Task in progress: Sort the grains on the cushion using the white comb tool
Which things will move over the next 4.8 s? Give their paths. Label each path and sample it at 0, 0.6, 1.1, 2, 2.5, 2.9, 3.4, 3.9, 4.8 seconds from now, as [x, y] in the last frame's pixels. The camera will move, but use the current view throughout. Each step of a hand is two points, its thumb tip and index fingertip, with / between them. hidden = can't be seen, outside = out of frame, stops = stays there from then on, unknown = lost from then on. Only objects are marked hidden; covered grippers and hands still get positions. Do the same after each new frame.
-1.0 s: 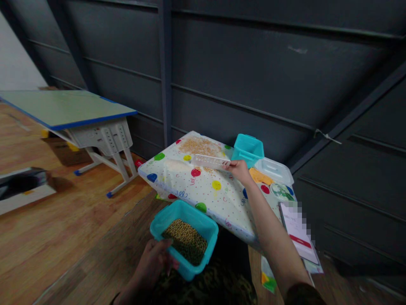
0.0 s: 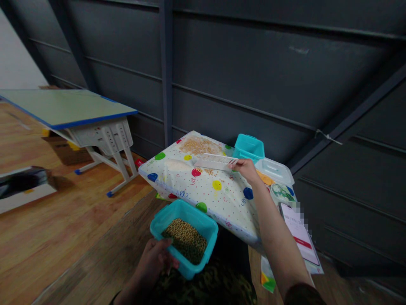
white slotted comb tool: [216, 163] [217, 165] [229, 164] [233, 186] [236, 197] [229, 211] [236, 201] [221, 215] [222, 178]
teal container with beans: [184, 237] [184, 238] [185, 237] [187, 235] [189, 233] [189, 233] [189, 232] [187, 230] [186, 229]
loose soybeans: [209, 172] [210, 176] [209, 180] [209, 180] [209, 180] [207, 184] [208, 180] stops
left hand: [174, 239]/[169, 259] [172, 238]/[170, 257] [173, 238]/[169, 256] [177, 235]/[172, 252] [181, 236]/[174, 254] [182, 236]/[173, 257] [181, 235]/[170, 256] [177, 232]/[173, 253] [178, 233]/[174, 249]
right hand: [227, 166]/[227, 166] [229, 168]/[229, 168] [240, 170]/[240, 170] [244, 198]/[243, 204] [250, 211]/[245, 210] [248, 234]/[240, 228] [248, 218]/[243, 215] [238, 233]/[229, 228] [234, 188]/[231, 192]

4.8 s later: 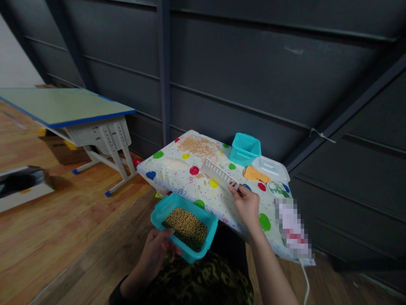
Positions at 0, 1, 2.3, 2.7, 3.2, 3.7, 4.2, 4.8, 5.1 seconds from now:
white slotted comb tool: [219, 175] [220, 174] [215, 177] [216, 178] [217, 184] [220, 204] [218, 197] [213, 205] [211, 194]
loose soybeans: [203, 178] [203, 178] [200, 182] [199, 183] [198, 189] [197, 189] [195, 187] stops
left hand: [176, 229]/[173, 244] [177, 228]/[171, 247] [176, 229]/[171, 247] [177, 229]/[172, 248] [177, 230]/[172, 245] [176, 230]/[172, 248] [176, 229]/[170, 245] [174, 228]/[166, 249] [174, 227]/[166, 247]
right hand: [231, 185]/[229, 189] [230, 184]/[232, 193] [228, 185]/[231, 195] [229, 186]/[232, 196] [229, 192]/[233, 205] [234, 220]/[230, 219] [232, 216]/[227, 214] [226, 224]/[220, 222] [223, 211]/[217, 207]

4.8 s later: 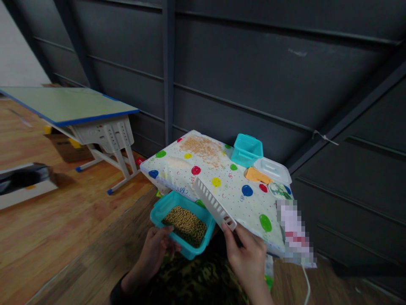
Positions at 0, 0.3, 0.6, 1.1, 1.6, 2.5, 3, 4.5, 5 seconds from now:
white slotted comb tool: [214, 204] [212, 193] [209, 201] [209, 190] [201, 205] [233, 160] [224, 156] hidden [221, 151]
loose soybeans: [195, 185] [195, 185] [192, 186] [193, 186] [186, 193] [200, 147] [199, 147] hidden [204, 154]
right hand: [226, 223]/[221, 221] [224, 210]/[218, 207] [221, 221]/[214, 218] [219, 208]/[214, 207] [215, 223]/[206, 221] [241, 165]/[240, 168] [232, 163]/[232, 165] unknown

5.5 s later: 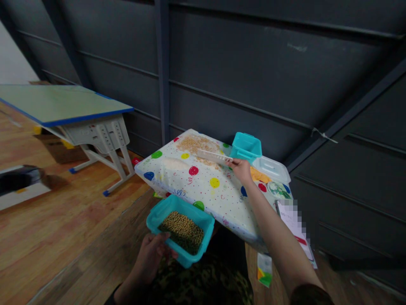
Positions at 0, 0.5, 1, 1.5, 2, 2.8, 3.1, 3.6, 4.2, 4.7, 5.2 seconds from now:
white slotted comb tool: [214, 158] [211, 160] [210, 164] [212, 167] [213, 167] [213, 170] [217, 166] [220, 165] [224, 167] [218, 170] [214, 170]
teal container with beans: [180, 229] [180, 229] [181, 230] [182, 230] [183, 230] [183, 232] [183, 232] [184, 232] stops
loose soybeans: [205, 162] [203, 165] [202, 169] [202, 172] [201, 175] [199, 179] stops
left hand: [170, 231]/[162, 251] [170, 231]/[164, 251] [171, 231]/[168, 250] [174, 232]/[170, 250] [173, 233]/[168, 254] [175, 234]/[167, 254] [176, 234]/[171, 252] [176, 235]/[171, 255] [177, 235]/[173, 253] [178, 236]/[174, 254] [178, 237]/[170, 256]
right hand: [225, 161]/[225, 161] [223, 164]/[223, 164] [222, 167]/[222, 168] [224, 169]/[223, 171] [224, 172]/[223, 173] [227, 175]/[225, 176] [228, 173]/[228, 175] [231, 171]/[231, 173] [234, 176]/[233, 178] [230, 177]/[229, 181] [227, 177]/[226, 182]

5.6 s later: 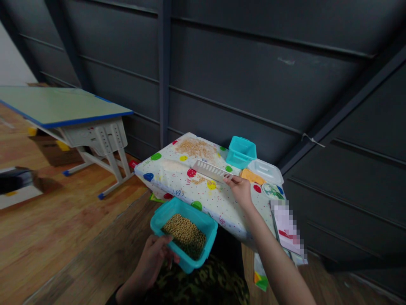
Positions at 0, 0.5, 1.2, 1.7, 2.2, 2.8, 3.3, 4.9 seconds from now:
white slotted comb tool: [212, 171] [215, 172] [215, 175] [211, 176] [208, 178] [209, 178] [209, 182] [234, 205]
loose soybeans: [199, 180] [200, 180] [200, 181] [198, 181] [198, 184] [201, 186] [201, 188] [203, 190]
right hand: [224, 178]/[224, 184] [228, 180]/[227, 185] [227, 181]/[224, 182] [224, 180]/[221, 181] [223, 183]/[220, 183] [223, 183]/[221, 184] [222, 184]/[220, 187] [247, 222]/[243, 219]

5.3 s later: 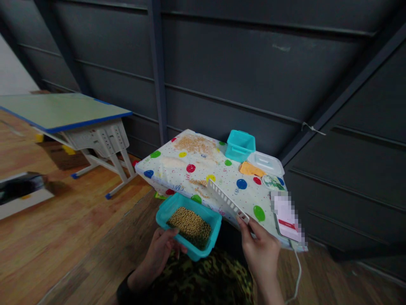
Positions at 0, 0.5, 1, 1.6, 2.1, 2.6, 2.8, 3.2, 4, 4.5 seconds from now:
white slotted comb tool: [226, 202] [222, 202] [219, 194] [209, 205] [208, 182] [204, 183] [204, 183] [205, 184] [203, 187] [202, 187]
loose soybeans: [200, 183] [197, 183] [195, 183] [193, 184] [194, 182] [193, 183] [193, 183] [193, 185] [191, 187] [189, 190]
left hand: [182, 229]/[178, 242] [179, 228]/[176, 242] [178, 226]/[174, 243] [177, 226]/[173, 241] [175, 225]/[170, 243] [175, 226]/[169, 245] [175, 226]/[168, 246] [174, 226]/[170, 245] [175, 225]/[170, 243] [173, 225]/[165, 244]
right hand: [240, 219]/[237, 214] [236, 221]/[231, 218] [231, 210]/[227, 207] [226, 220]/[218, 216] [223, 195]/[217, 193] [220, 196]/[214, 193] [219, 196]/[214, 193] [219, 196]/[215, 194] [219, 195]/[215, 194] [218, 196]/[215, 197]

